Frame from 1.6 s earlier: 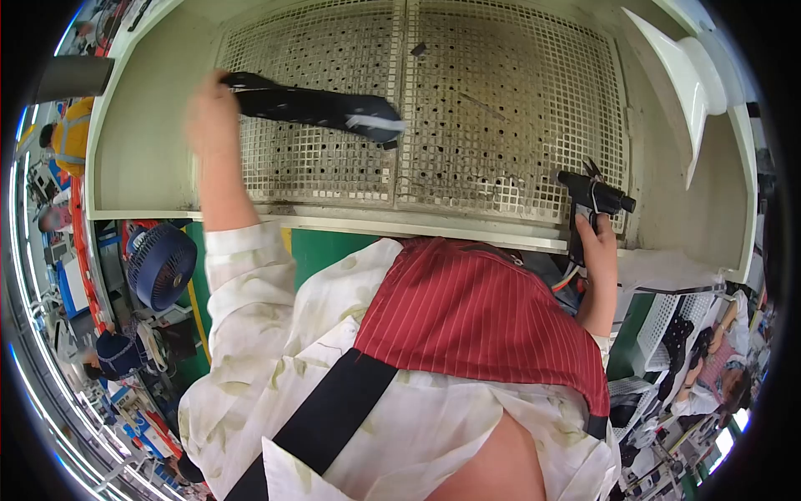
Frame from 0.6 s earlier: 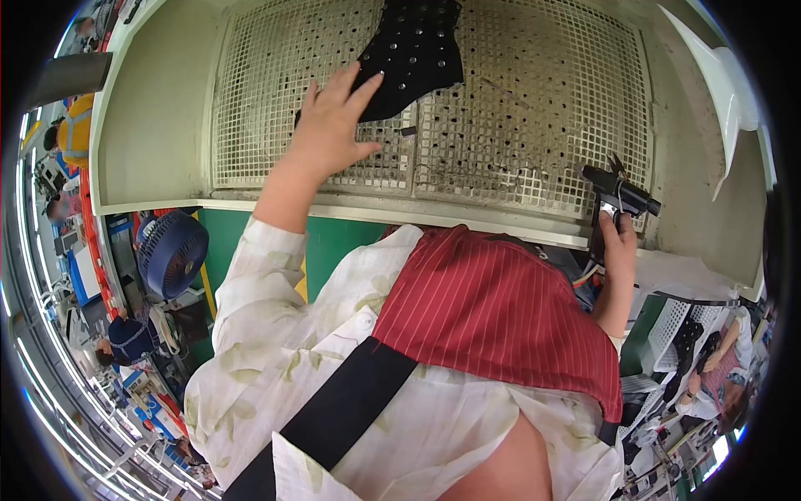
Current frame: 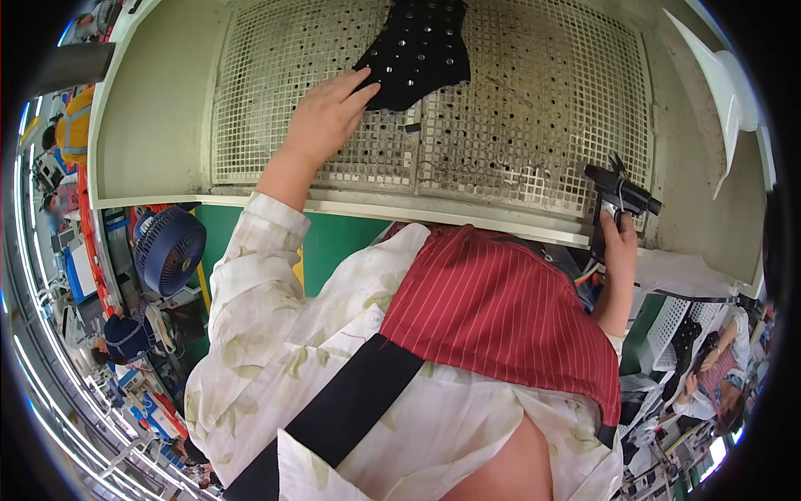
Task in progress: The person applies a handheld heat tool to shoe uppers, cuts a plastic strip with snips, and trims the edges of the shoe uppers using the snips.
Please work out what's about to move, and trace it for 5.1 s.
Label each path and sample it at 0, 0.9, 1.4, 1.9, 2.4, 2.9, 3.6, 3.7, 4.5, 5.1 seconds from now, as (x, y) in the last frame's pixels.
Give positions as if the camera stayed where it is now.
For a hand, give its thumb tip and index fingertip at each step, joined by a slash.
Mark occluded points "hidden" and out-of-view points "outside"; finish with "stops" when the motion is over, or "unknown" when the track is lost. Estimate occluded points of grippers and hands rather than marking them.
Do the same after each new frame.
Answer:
black studded shoe upper: (411, 58) (477, 75) (482, 65) (484, 67) (486, 69) (489, 81) (481, 85) (482, 84) (509, 67) (499, 63)
black gun-shaped heat tool: (619, 195) (617, 185) (561, 136) (564, 130) (574, 150) (570, 150) (575, 148) (578, 156) (586, 146) (570, 131)
left hand: (357, 106)/(374, 80) (482, 16)/(479, 7) (495, 1)/outside (502, 6)/outside (504, 10)/(502, 1) (505, 30)/(503, 19) (471, 32)/(470, 21) (474, 30)/(472, 19) (535, 0)/(517, 5) (520, 4)/outside
right hand: (604, 212)/(603, 211) (598, 204)/(602, 194) (557, 171)/(582, 128) (554, 165)/(575, 129) (562, 178)/(586, 152) (558, 180)/(585, 148) (550, 170)/(565, 152) (554, 177)/(571, 157) (564, 175)/(586, 155) (555, 165)/(582, 130)

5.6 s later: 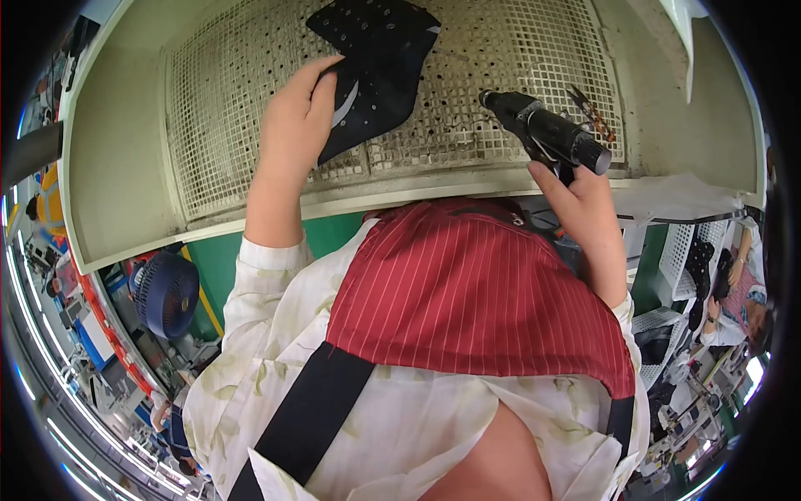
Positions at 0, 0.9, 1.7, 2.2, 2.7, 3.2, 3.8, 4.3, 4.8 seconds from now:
black studded shoe upper: (373, 73) (369, 98) (358, 90) (599, 293) (652, 394) (611, 414) (576, 468) (581, 442) (581, 442)
black gun-shaped heat tool: (547, 133) (478, 163) (537, 97) (545, 106) stops
left hand: (332, 75)/(337, 57) (311, 99)/(316, 89) (271, 76)/(276, 62) (568, 258)/(595, 172) (691, 413)/(695, 400) (645, 440)/(637, 438) (575, 389)/(586, 391) stops
right hand: (533, 168)/(536, 141) (475, 195)/(481, 165) (526, 118)/(526, 114) (612, 305)/(620, 280) (624, 408)/(647, 415) (583, 457)/(586, 465) (580, 486)/(572, 491) (579, 422)/(584, 424) (590, 430)/(594, 427)

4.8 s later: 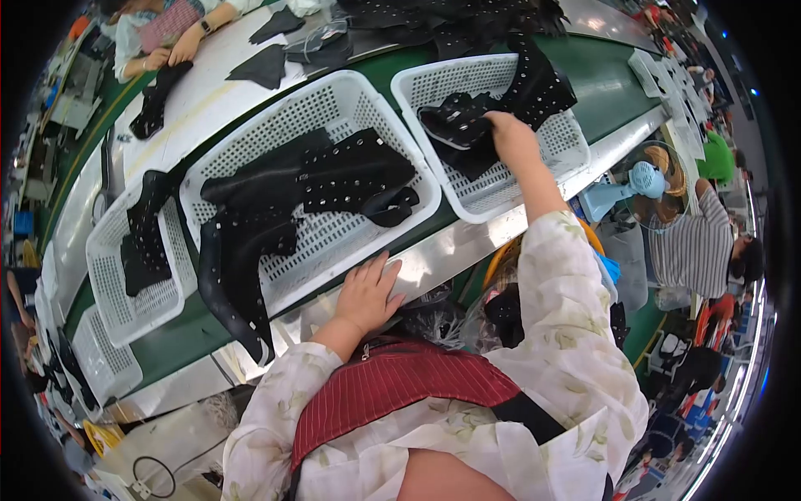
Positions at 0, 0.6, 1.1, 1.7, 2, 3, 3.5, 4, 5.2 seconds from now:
black studded shoe upper: (461, 128) (364, 312) outside outside outside outside outside stops
black gun-shaped heat tool: (224, 483) (224, 483) (224, 483) (224, 483) (224, 483) (224, 483) (224, 483) (224, 486) outside
left hand: (400, 296)/(397, 262) (301, 306)/(344, 296) outside outside outside outside outside outside outside
right hand: (497, 127)/(487, 117) (449, 328)/(413, 341) outside outside outside outside outside (230, 491)/(232, 482) outside

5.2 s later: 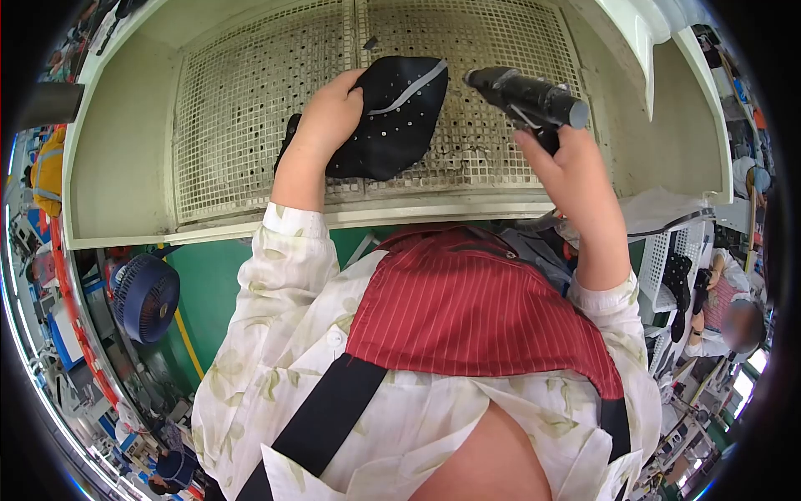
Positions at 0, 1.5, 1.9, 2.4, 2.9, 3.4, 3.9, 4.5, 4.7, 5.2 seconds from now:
black studded shoe upper: (382, 119) (380, 138) (377, 139) (356, 125) (393, 117) (388, 143) (391, 147) (405, 138) (405, 134) (410, 127)
black gun-shaped heat tool: (528, 100) (516, 143) (512, 146) (532, 146) (525, 153) (484, 159) (460, 162) (481, 154) (492, 165) (532, 163)
left hand: (357, 88)/(364, 73) (365, 115)/(371, 114) (361, 110)/(366, 111) (309, 83)/(302, 79) (374, 98)/(382, 98) (363, 141)/(367, 120) (368, 147)/(371, 122) (376, 137)/(380, 117) (376, 135)/(377, 114) (394, 121)/(395, 108)
right hand: (524, 144)/(530, 114) (509, 181)/(515, 161) (506, 187)/(510, 163) (520, 187)/(523, 164) (514, 191)/(517, 171) (482, 198)/(479, 172) (474, 201)/(473, 176) (485, 193)/(483, 164) (493, 200)/(491, 169) (527, 196)/(535, 189)

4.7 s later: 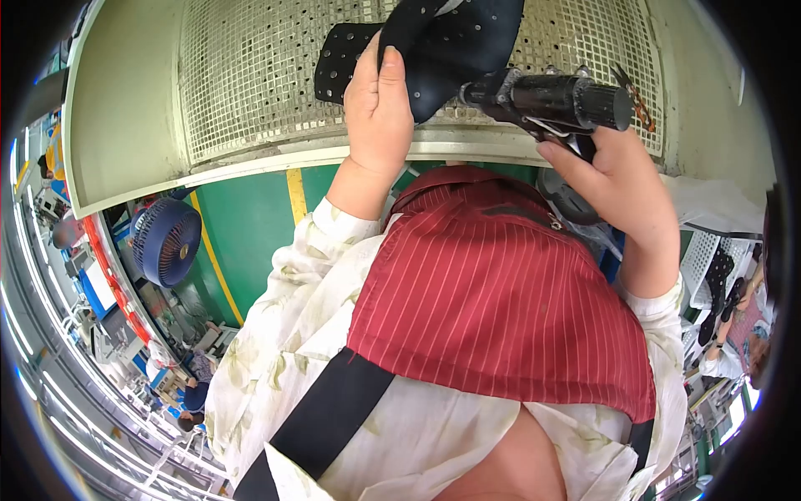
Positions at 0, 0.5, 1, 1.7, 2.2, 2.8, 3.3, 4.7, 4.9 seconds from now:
black studded shoe upper: (432, 53) (439, 44) (423, 23) (356, 31) outside outside outside outside outside
black gun-shaped heat tool: (548, 103) (600, 110) (633, 101) (636, 128) (633, 125) (632, 119) outside outside (564, 11)
left hand: (391, 52)/(394, 27) (415, 36)/(419, 21) outside outside (407, 21)/outside outside outside outside outside
right hand: (546, 150)/(546, 108) (590, 151)/(599, 143) (620, 138)/(622, 116) (618, 154)/(623, 135) (616, 149)/(619, 144) (612, 141)/(615, 135) (540, 18)/outside (530, 37)/(532, 13) (554, 50)/(561, 33)

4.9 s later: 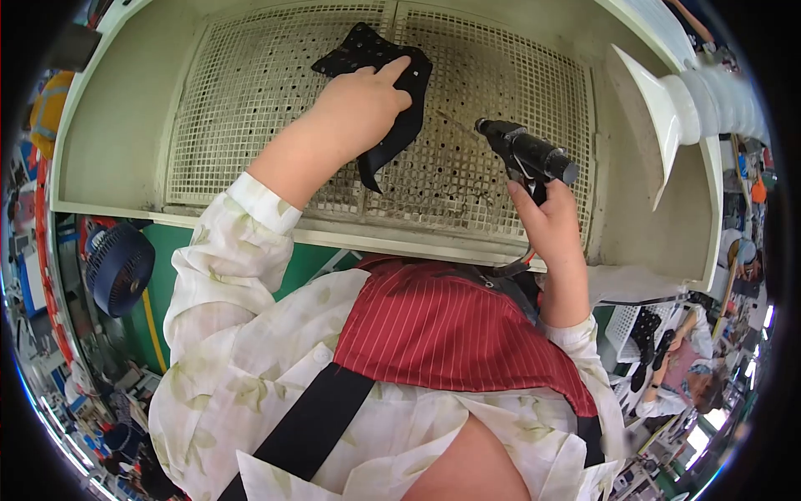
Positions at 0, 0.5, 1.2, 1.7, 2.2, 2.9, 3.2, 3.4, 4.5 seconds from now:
black studded shoe upper: (398, 100) (395, 101) (394, 103) (396, 110) (390, 123) (382, 111) (333, 101) (325, 107) outside
black gun-shaped heat tool: (527, 154) (508, 126) (497, 136) (504, 151) (495, 178) (540, 168) (571, 195) (590, 226) hidden
left hand: (373, 104)/(394, 99) (377, 81)/(400, 45) (366, 102)/(392, 65) (370, 118)/(398, 81) (367, 124)/(394, 90) (358, 109)/(342, 71) (302, 71)/(307, 60) (318, 64)/(320, 45) outside
right hand: (512, 185)/(519, 170) (488, 156)/(500, 129) (480, 165)/(489, 142) (490, 179)/(501, 153) (488, 207)/(497, 179) (521, 191)/(521, 183) (534, 202)/(540, 199) (549, 246)/(562, 229) outside/(508, 495)

